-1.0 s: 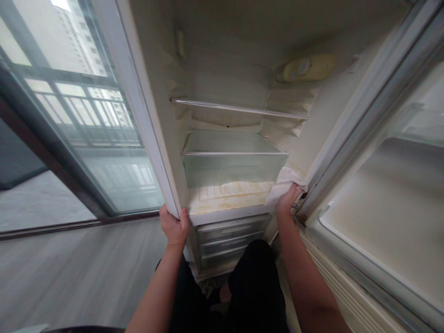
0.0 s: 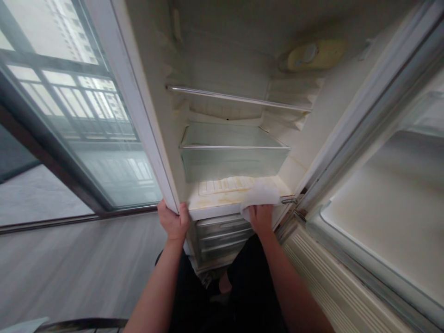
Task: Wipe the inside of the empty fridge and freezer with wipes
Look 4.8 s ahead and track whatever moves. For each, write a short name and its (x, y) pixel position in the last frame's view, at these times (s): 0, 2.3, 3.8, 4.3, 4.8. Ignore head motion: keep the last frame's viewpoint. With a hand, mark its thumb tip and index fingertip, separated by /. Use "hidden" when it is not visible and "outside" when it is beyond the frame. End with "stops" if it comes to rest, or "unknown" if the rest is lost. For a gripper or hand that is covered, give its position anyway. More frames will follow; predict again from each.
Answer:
white cleaning wipe: (261, 196) (298, 270) hidden hidden hidden
right hand: (252, 204)/(250, 203) (286, 259)/(282, 256) unknown

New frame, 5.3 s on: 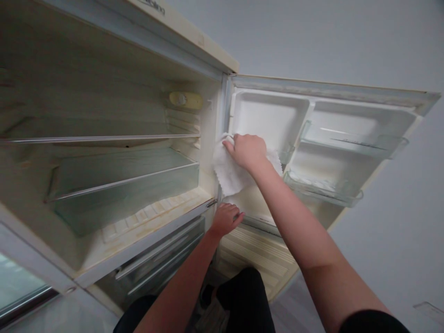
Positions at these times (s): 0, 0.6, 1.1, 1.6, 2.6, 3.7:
white cleaning wipe: (234, 169) (240, 167) (237, 149) (235, 159) (244, 163) (234, 157)
right hand: (222, 140)/(236, 143) (232, 137)/(236, 144) (252, 116)/(251, 128) (222, 142)/(235, 142) (238, 152)/(240, 152) (235, 154)/(237, 141)

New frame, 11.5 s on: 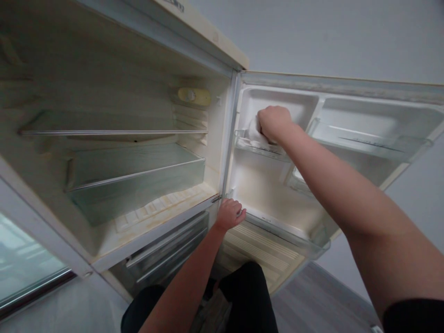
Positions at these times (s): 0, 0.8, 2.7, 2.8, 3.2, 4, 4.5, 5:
white cleaning wipe: hidden hidden (417, 104) (391, 100) (283, 102) (327, 88) (338, 121) (332, 129)

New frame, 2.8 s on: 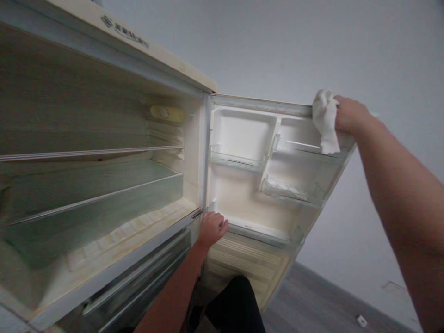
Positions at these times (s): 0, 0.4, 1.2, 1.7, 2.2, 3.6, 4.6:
white cleaning wipe: (327, 119) (250, 120) (281, 110) (294, 135) (290, 142) (310, 159) (303, 150)
right hand: (320, 103)/(326, 104) (247, 102)/(249, 100) (296, 113)/(295, 104) (303, 144)/(301, 143) (299, 144)/(293, 148) (317, 154)/(333, 161) (294, 138)/(302, 153)

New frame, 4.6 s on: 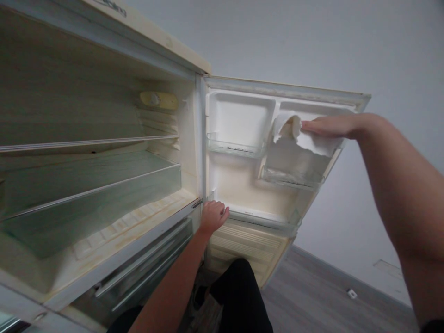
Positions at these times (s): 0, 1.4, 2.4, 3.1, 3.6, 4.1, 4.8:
white cleaning wipe: (302, 135) (300, 134) (311, 131) (362, 144) (236, 124) (214, 127) (260, 140)
right hand: (293, 122)/(301, 139) (298, 121)/(286, 124) (316, 124)/(317, 131) (413, 121)/(377, 113) (225, 140)/(226, 123) (205, 150)/(197, 136) (264, 161)/(252, 145)

